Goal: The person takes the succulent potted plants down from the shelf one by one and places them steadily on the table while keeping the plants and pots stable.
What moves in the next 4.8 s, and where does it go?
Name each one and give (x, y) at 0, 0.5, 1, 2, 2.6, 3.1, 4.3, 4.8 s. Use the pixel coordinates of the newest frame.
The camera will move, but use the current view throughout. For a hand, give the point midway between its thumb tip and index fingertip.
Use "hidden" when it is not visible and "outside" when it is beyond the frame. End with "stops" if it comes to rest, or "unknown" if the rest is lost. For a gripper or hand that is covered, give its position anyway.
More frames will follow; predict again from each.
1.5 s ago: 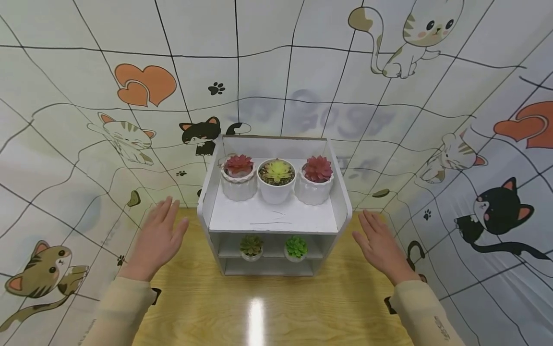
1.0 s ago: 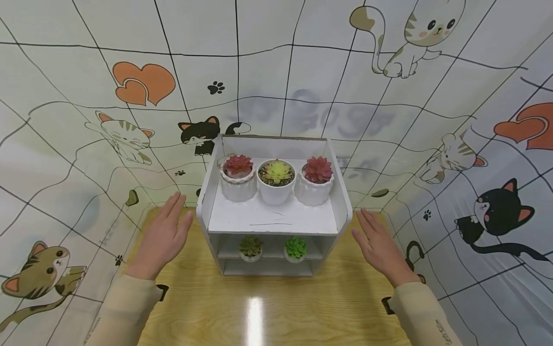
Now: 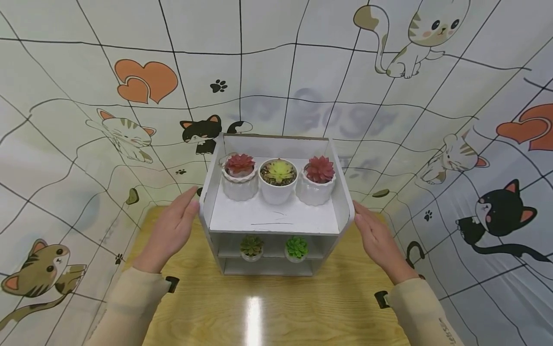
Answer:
right hand: (357, 207) (354, 202) (352, 198) stops

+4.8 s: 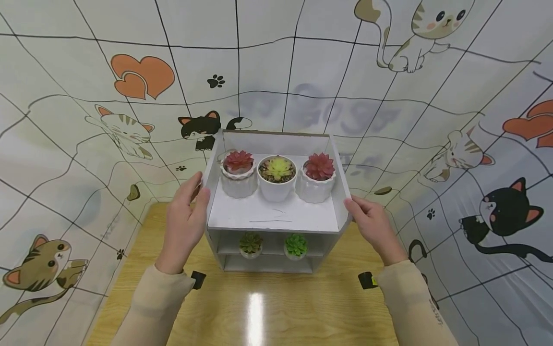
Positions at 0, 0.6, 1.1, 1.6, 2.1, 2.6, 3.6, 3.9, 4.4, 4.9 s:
left hand: (207, 180) (224, 168) (236, 166) (238, 167) (240, 166) (240, 164) (242, 164) (244, 165) (243, 167) (244, 170)

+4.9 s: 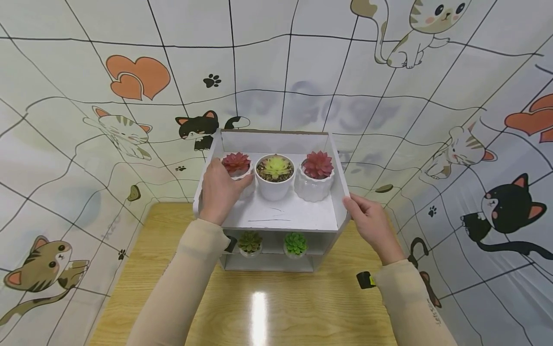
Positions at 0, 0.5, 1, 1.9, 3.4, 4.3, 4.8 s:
red succulent in white scalloped pot with twine: (237, 171) (238, 172) (237, 173) (235, 174) (232, 189) (225, 207) (220, 217)
left hand: (242, 170) (243, 171) (243, 172) (241, 175) (241, 193) (231, 211) (225, 219)

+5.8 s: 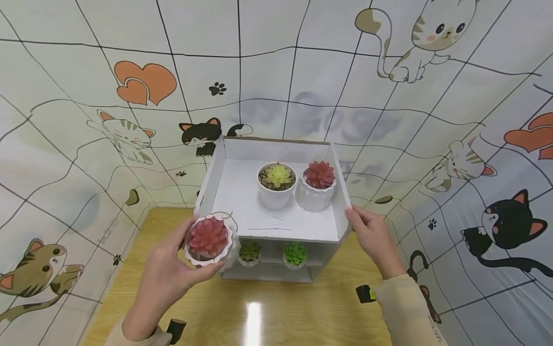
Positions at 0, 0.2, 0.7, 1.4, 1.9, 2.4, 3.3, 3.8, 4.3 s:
red succulent in white scalloped pot with twine: (212, 241) (210, 245) (209, 250) (207, 257) (208, 263) (209, 269) (212, 276) (214, 282) (217, 286)
left hand: (215, 243) (215, 248) (214, 254) (211, 261) (212, 266) (212, 271) (215, 279) (216, 283) (222, 288)

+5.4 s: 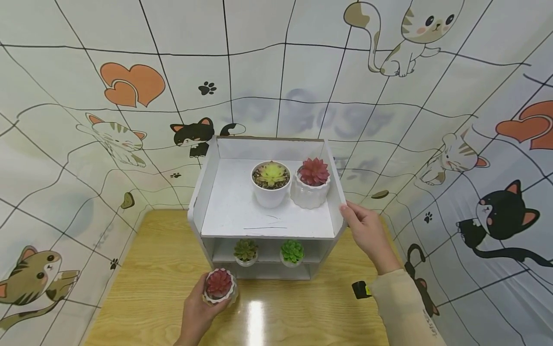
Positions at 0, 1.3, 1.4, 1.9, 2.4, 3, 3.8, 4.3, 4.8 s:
left hand: (224, 287) (229, 289) (229, 289) (226, 290) (226, 290) (226, 289) (228, 281) (240, 273) (245, 257)

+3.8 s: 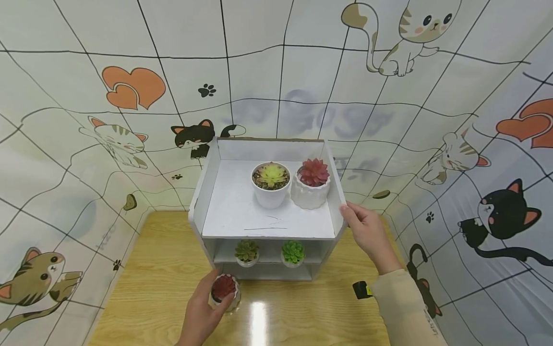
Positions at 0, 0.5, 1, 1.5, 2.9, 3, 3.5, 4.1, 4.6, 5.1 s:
left hand: (229, 282) (241, 274) (245, 258) (254, 236) (264, 184) (265, 183) (268, 177) (273, 175) stops

